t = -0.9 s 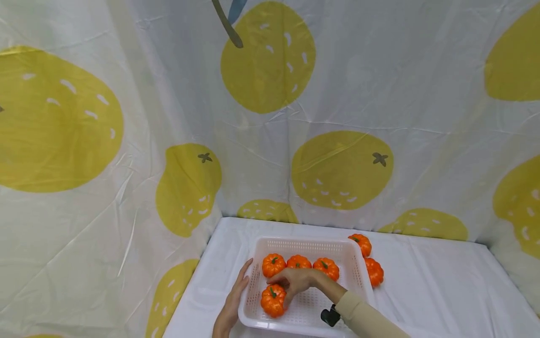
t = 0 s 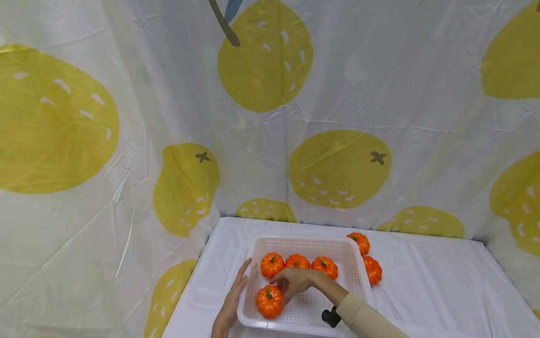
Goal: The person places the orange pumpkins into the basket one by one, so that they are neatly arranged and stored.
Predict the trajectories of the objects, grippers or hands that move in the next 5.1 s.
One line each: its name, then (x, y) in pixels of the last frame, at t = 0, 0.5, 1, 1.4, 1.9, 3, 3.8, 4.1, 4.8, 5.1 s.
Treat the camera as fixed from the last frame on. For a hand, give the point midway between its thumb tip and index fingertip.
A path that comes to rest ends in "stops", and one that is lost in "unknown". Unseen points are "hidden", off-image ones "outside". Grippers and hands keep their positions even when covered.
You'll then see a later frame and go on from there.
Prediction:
small orange pumpkin: (371, 270) (371, 270) (371, 270) (371, 270) (371, 270) (372, 270) (386, 273) stops
right hand: (281, 296) (294, 282) (344, 257) (378, 252) (381, 261) (375, 269) (393, 270) (392, 271) (390, 269) (394, 268)

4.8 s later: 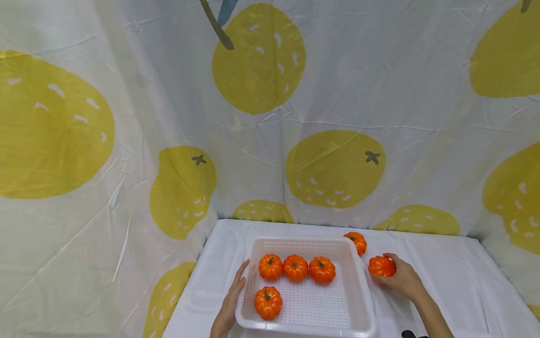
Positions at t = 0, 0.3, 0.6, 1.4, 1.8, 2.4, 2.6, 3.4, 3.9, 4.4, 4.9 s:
small orange pumpkin: (382, 269) (384, 268) (389, 273) (394, 278) (397, 281) (396, 283) (397, 283) (384, 254) (362, 242) (335, 247) (317, 258)
right hand: (387, 267) (391, 266) (393, 268) (401, 274) (407, 282) (415, 279) (407, 278) (391, 251) (370, 240) (341, 246) (323, 255)

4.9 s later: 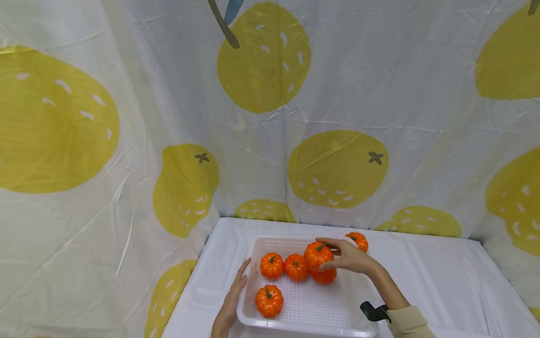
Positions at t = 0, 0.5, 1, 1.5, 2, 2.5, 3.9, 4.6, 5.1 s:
small orange pumpkin: (319, 257) (308, 269) (301, 287) (299, 297) stops
right hand: (324, 254) (313, 268) (305, 286) (304, 296) (305, 297) (309, 297) (373, 243) (366, 242) (362, 242)

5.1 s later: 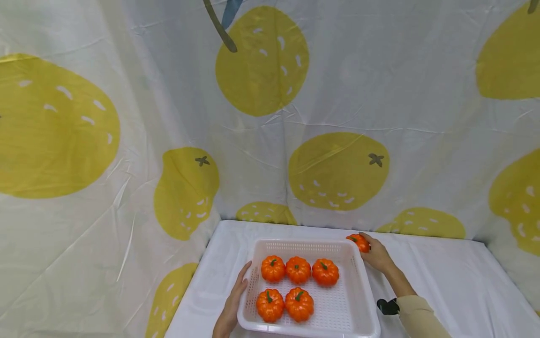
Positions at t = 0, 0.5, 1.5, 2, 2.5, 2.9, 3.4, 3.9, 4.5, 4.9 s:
small orange pumpkin: (359, 244) (370, 252) (390, 269) (388, 265) (381, 255) (366, 264) (342, 282) (334, 291) (329, 296) (329, 300)
right hand: (364, 244) (377, 250) (396, 267) (397, 263) (392, 254) (377, 262) (348, 281) (340, 291) (336, 296) (335, 301)

